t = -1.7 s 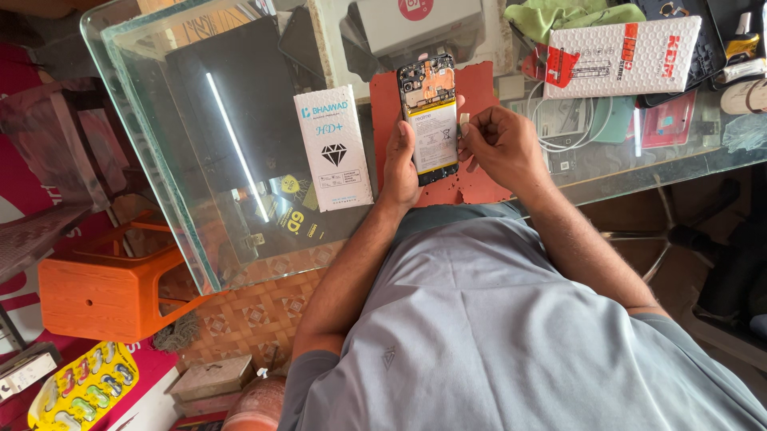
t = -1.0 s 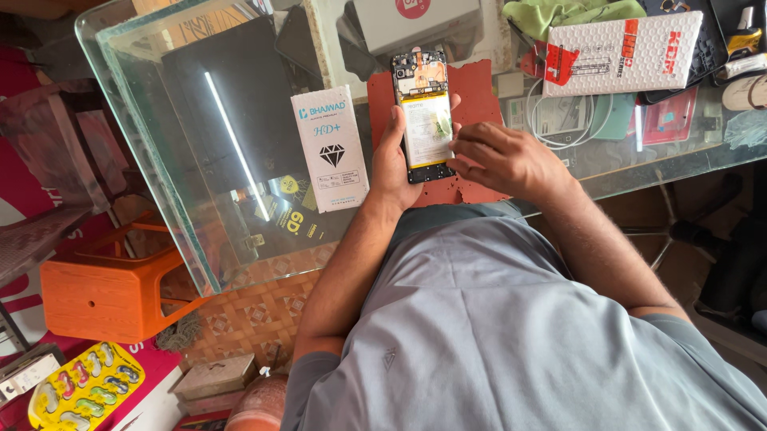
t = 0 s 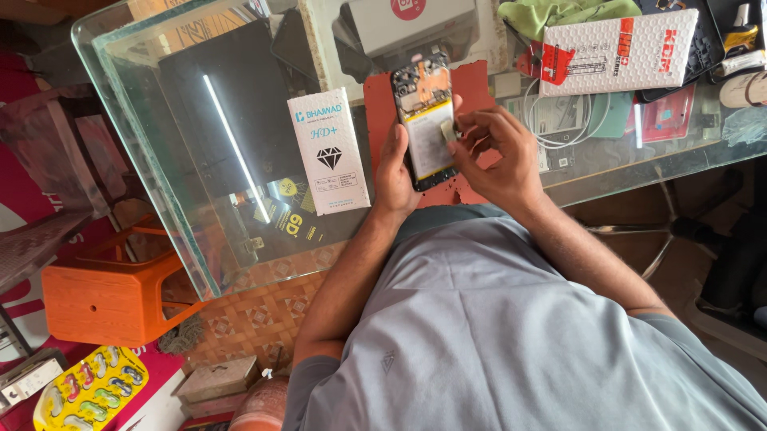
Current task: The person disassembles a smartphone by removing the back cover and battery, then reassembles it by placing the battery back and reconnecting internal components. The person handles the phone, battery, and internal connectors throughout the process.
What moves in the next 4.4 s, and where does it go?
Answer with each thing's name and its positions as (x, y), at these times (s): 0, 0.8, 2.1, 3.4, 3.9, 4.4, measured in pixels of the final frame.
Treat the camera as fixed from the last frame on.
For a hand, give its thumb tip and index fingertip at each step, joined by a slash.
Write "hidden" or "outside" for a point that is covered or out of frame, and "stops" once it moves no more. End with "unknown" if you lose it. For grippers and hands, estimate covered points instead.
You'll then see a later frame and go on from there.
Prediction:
opened smartphone body: (427, 121) (448, 146) (456, 152) (446, 143) (438, 136) (440, 139)
white battery with yellow edges: (431, 141) (449, 168) (458, 174) (449, 162) (443, 155) (444, 159)
copper and black phone motherboard: (422, 86) (450, 117) (461, 120) (443, 105) (433, 100) (435, 102)
left hand: (393, 126)/(430, 98) (429, 148)/(447, 126) (439, 145)/(460, 128) (409, 136)/(456, 117) (407, 134)/(448, 114) (404, 137)/(450, 113)
right hand: (454, 145)/(463, 122) (471, 136)/(485, 114) (483, 107)/(498, 102) (480, 127)/(493, 119) (466, 149)/(480, 144) (467, 150)/(480, 135)

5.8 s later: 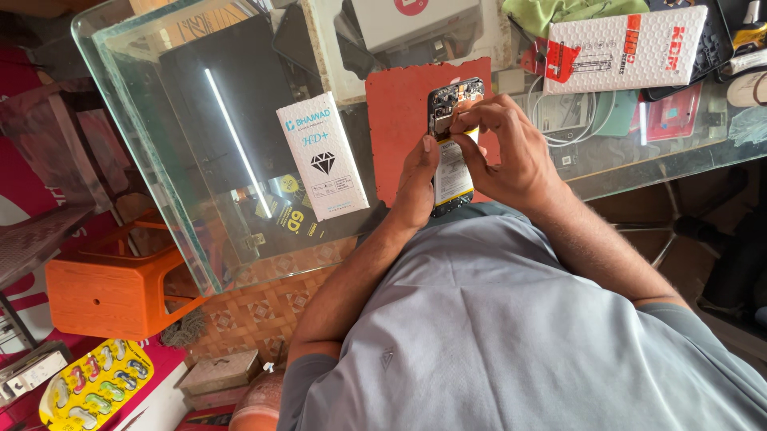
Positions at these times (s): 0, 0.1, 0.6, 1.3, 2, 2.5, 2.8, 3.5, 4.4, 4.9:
opened smartphone body: (453, 146) (453, 147) (462, 158) (446, 171) (427, 145) (420, 132) (417, 135) (446, 158) (451, 164) (452, 162)
white battery with yellow edges: (453, 170) (453, 171) (463, 182) (454, 188) (433, 162) (426, 151) (422, 155) (450, 183) (453, 187) (455, 188)
copper and black phone motherboard: (455, 104) (455, 105) (466, 116) (435, 139) (417, 107) (408, 94) (408, 97) (450, 133) (454, 130) (457, 133)
left hand: (424, 139)/(460, 132) (426, 138)/(464, 135) (434, 148)/(468, 142) (408, 168)/(455, 138) (385, 135)/(437, 110) (374, 121)/(432, 99) (377, 128)/(431, 103) (447, 172)/(463, 148) (449, 173)/(469, 152) (453, 172)/(472, 148)
right hand: (458, 135)/(469, 118) (457, 134)/(471, 115) (468, 152)/(475, 124) (477, 180)/(486, 174) (463, 154)/(471, 152) (460, 144)/(464, 138) (450, 156)/(457, 141) (469, 135)/(490, 110) (481, 117)/(497, 111) (479, 122)/(489, 110)

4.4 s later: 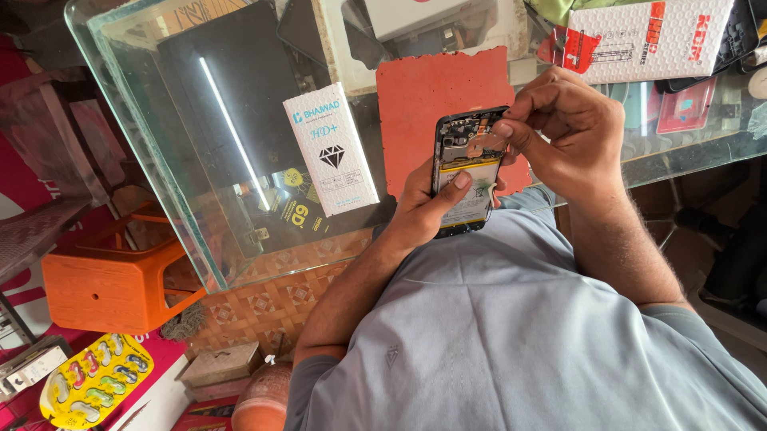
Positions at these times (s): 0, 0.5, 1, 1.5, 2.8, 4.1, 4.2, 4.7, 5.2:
opened smartphone body: (467, 170) (468, 168) (460, 160) (465, 154) (437, 149) (423, 126) (424, 139) (431, 144) (432, 145)
white battery with yellow edges: (469, 193) (471, 194) hidden hidden (451, 170) (454, 176) (474, 169) (560, 133) (560, 119)
copper and black phone motherboard: (471, 136) (474, 139) (472, 153) (486, 161) (503, 109) stops
left hand: (465, 178)/(484, 157) (469, 178)/(487, 153) (471, 178)/(474, 133) (469, 175)/(469, 124) (412, 130)/(441, 119) (392, 128)/(439, 110) (390, 126)/(433, 105) (398, 126)/(437, 105) (402, 128)/(425, 102)
right hand: (499, 124)/(516, 118) (497, 130)/(508, 118) (450, 174)/(487, 129) (457, 186)/(500, 154) (514, 98)/(517, 75) (488, 159)/(509, 167) (522, 145)/(538, 159) (587, 100)/(600, 100) (580, 107)/(580, 104)

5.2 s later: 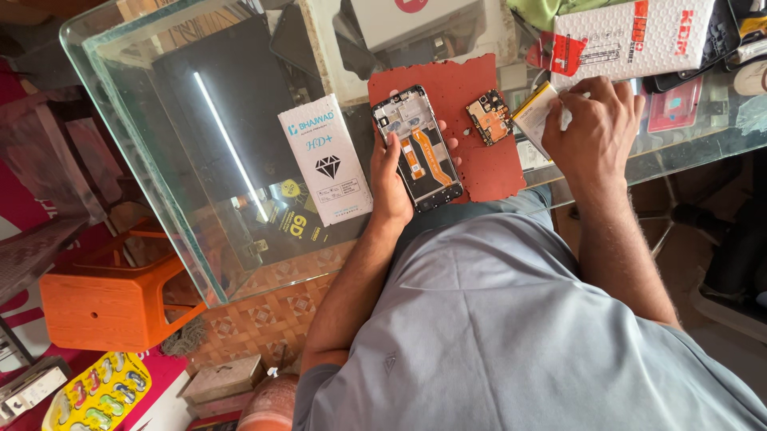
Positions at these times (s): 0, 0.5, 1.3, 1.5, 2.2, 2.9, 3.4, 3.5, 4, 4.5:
opened smartphone body: (418, 148) (415, 149) (440, 173) (445, 180) (452, 186) (456, 192) (461, 196) (462, 197) (461, 198) (456, 192)
white battery with yellow edges: (537, 117) (528, 105) stops
copper and black phone motherboard: (490, 117) (488, 117) (466, 111) (455, 128) (452, 142) (455, 152) (460, 161) (462, 163) (458, 165) (451, 149)
left hand: (388, 133)/(410, 106) (375, 134)/(417, 110) (414, 146)/(442, 129) (420, 151)/(453, 129) (416, 161)/(459, 144) (416, 169)/(465, 146) (443, 178)/(465, 164) (444, 181)/(466, 167) (439, 181)/(459, 167) (429, 166)/(452, 147)
right hand: (563, 105)/(563, 102) (489, 143)/(512, 114) (489, 121)/(502, 106) (484, 129)/(491, 112) (488, 132)/(484, 122) (487, 139)/(484, 129) (487, 153)/(496, 124) (487, 153)/(498, 121) (485, 157)/(492, 148) (503, 163)/(485, 144)

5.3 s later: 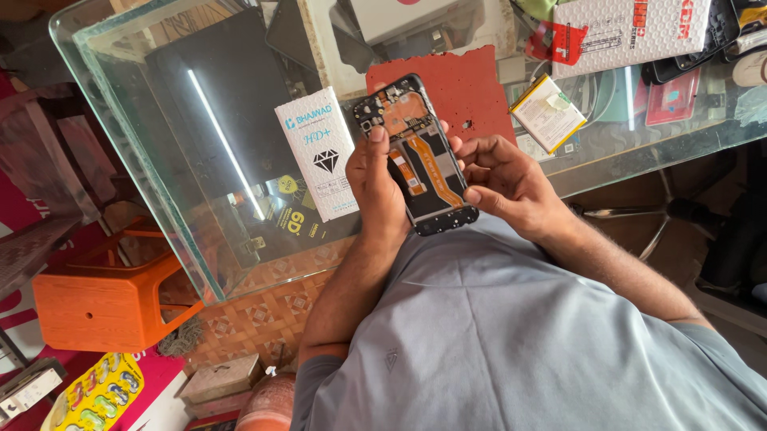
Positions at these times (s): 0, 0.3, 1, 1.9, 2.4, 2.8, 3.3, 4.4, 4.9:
opened smartphone body: (416, 154) (408, 152) (481, 193) (513, 197) (511, 195) (490, 194) (489, 187) (418, 137) (408, 123)
copper and black phone motherboard: (394, 110) (386, 108) (485, 165) (518, 191) (517, 190) (495, 179) (494, 179) (391, 107) (378, 93)
left hand: (376, 129)/(415, 118) (369, 126)/(401, 109) (467, 195)/(458, 150) (484, 218)/(491, 186) (486, 224)/(490, 188) (477, 210)/(469, 165) (485, 204)/(471, 166) (402, 145)/(403, 85) (414, 149)/(386, 82)
right hand: (468, 193)/(459, 156) (494, 200)/(485, 175) (481, 197)/(494, 132) (498, 217)/(516, 184) (493, 218)/(517, 181) (511, 202)/(511, 154) (499, 194)/(515, 151) (532, 145)/(567, 95) (531, 153)/(569, 104)

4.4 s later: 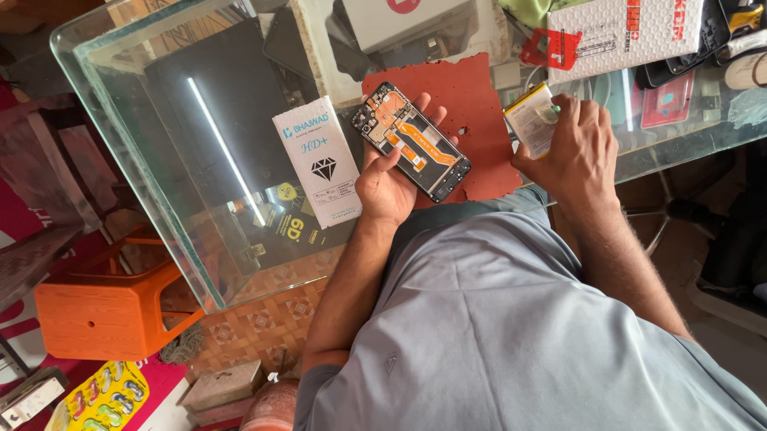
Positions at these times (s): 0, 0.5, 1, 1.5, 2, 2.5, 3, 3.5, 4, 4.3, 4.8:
opened smartphone body: (411, 142) (401, 129) (398, 126) (410, 128) (420, 136) (426, 139) (424, 138) (436, 146) stops
white battery with yellow edges: (535, 120) (539, 122) (446, 162) (433, 160) (432, 159) (435, 156) (435, 155) (445, 163) stops
copper and black phone motherboard: (383, 114) (371, 100) (372, 100) (391, 95) (404, 104) (409, 104) (406, 105) (425, 112) stops
left hand: (395, 151)/(396, 92) (407, 155)/(379, 89) (416, 166)/(372, 84) (429, 154)/(383, 86) (432, 152)/(402, 96) (424, 151)/(405, 95) (416, 150)/(397, 92) (433, 154)/(420, 101) (399, 148)/(420, 103) (397, 149)/(421, 105) (416, 142)/(424, 107)
right hand: (526, 148)/(559, 98) (525, 157)/(561, 108) (448, 196)/(464, 159) (453, 202)/(448, 168) (451, 200)/(446, 167) (460, 187)/(472, 160) (465, 169)/(481, 154) (470, 153)/(481, 148) (476, 156)/(492, 150) (474, 158)/(489, 151) (473, 161)/(487, 160)

